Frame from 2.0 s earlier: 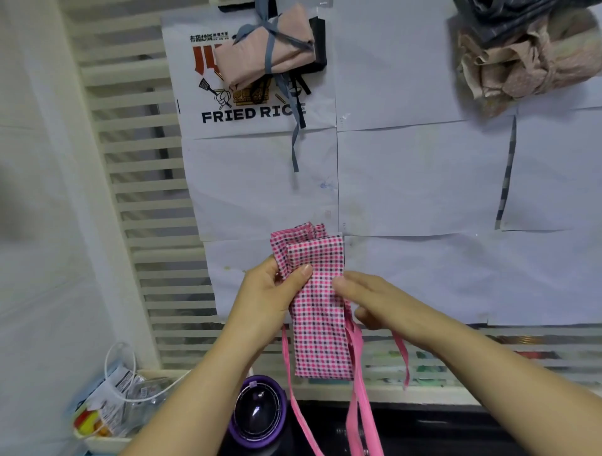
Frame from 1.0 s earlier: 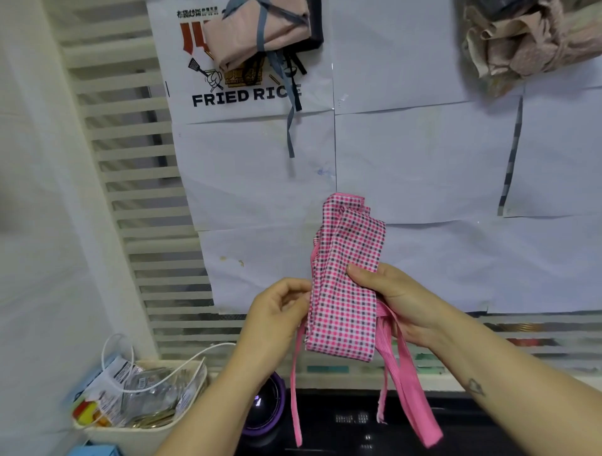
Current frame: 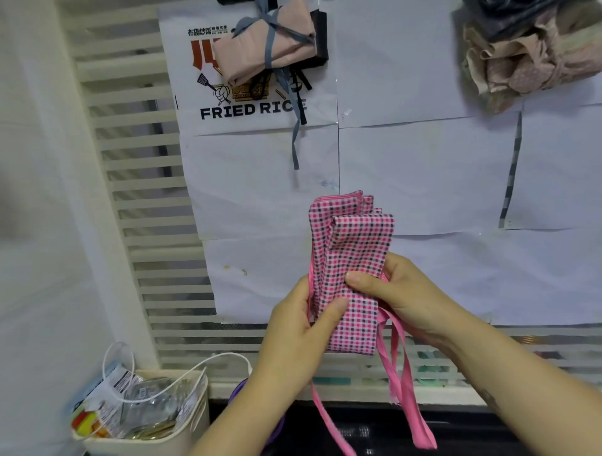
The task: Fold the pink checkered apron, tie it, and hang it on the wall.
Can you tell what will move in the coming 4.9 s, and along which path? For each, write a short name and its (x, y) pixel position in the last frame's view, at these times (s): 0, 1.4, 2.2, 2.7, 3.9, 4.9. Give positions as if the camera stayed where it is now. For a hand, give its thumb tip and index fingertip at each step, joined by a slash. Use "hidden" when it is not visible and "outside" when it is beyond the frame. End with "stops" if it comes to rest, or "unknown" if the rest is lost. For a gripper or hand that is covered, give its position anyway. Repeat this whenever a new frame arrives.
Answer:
pink checkered apron: (351, 275) (314, 308) (306, 321) (308, 313) (378, 279) (423, 262)
left hand: (348, 290)/(346, 269) (312, 299)/(328, 286) (302, 315)/(318, 302) (307, 310)/(318, 293) (376, 275)/(384, 255) (406, 270)/(424, 276)
right hand: (346, 279)/(332, 267) (332, 337)/(336, 368) (338, 337)/(357, 341) (335, 344)/(330, 371) (377, 285)/(348, 284) (434, 263)/(404, 255)

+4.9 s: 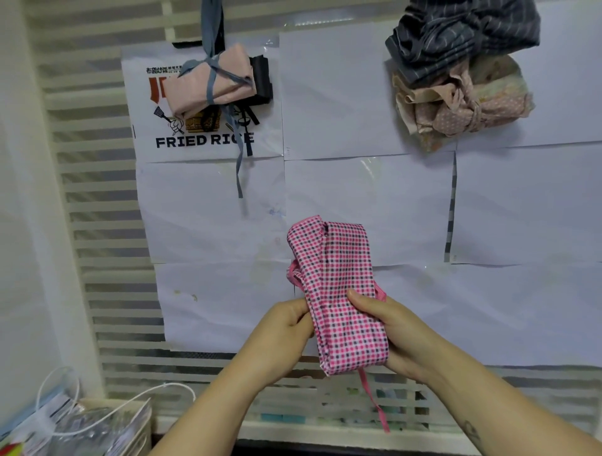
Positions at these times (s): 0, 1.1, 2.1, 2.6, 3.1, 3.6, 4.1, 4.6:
pink checkered apron: (339, 295) (348, 308) outside outside outside outside outside outside
left hand: (323, 303)/(343, 309) (340, 343)/(347, 327) (329, 450)/outside outside outside outside outside outside
right hand: (342, 297)/(321, 288) (360, 322)/(351, 329) outside/(311, 443) outside outside outside outside outside

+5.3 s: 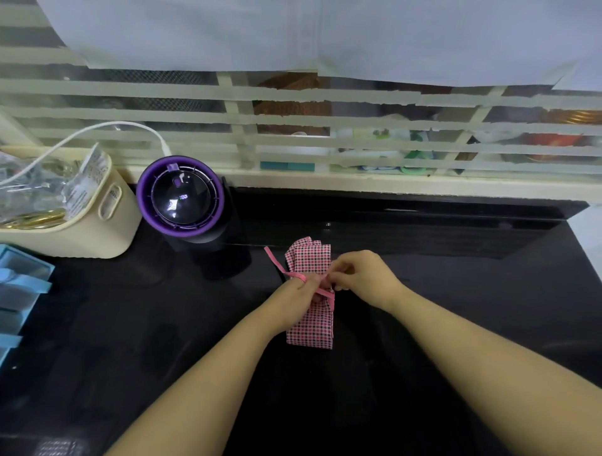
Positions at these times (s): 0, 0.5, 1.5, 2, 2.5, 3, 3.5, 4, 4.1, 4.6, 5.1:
pink checkered apron: (311, 293) (312, 293) (316, 293) (326, 294) (326, 294) (330, 297) (331, 298) (334, 300) (338, 299) (332, 319) (325, 336)
left hand: (319, 270)/(337, 287) (320, 267)/(328, 292) (320, 300)/(329, 298) (298, 280)/(309, 291) (328, 277)/(337, 293) (334, 285)/(337, 292) (321, 279)/(335, 289) (328, 284)/(339, 282) (330, 284)/(335, 272) (337, 311)/(322, 282) (330, 339)/(326, 324)
right hand: (329, 274)/(326, 275) (311, 328)/(307, 322) (337, 276)/(324, 279) (352, 272)/(339, 286) (348, 278)/(334, 291) (334, 269)/(319, 273) (339, 308)/(333, 308) (343, 307)/(345, 309) (346, 292)/(359, 304) (331, 311)/(336, 314) (328, 333)/(327, 336)

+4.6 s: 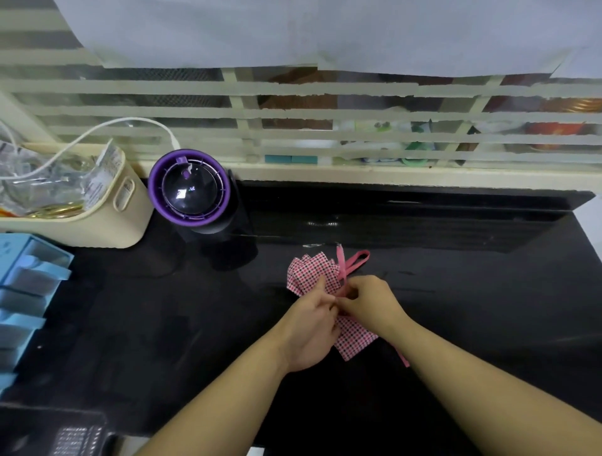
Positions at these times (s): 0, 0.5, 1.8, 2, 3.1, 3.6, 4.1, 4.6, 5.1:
pink checkered apron: (334, 305) (327, 321) (317, 321) (299, 276) hidden hidden hidden hidden hidden
left hand: (337, 296)/(324, 270) (331, 324)/(328, 310) (323, 304)/(319, 296) (297, 264)/(299, 246) unknown
right hand: (333, 298)/(338, 301) (330, 319)/(328, 321) (326, 315)/(323, 317) (353, 235)/(336, 248) unknown

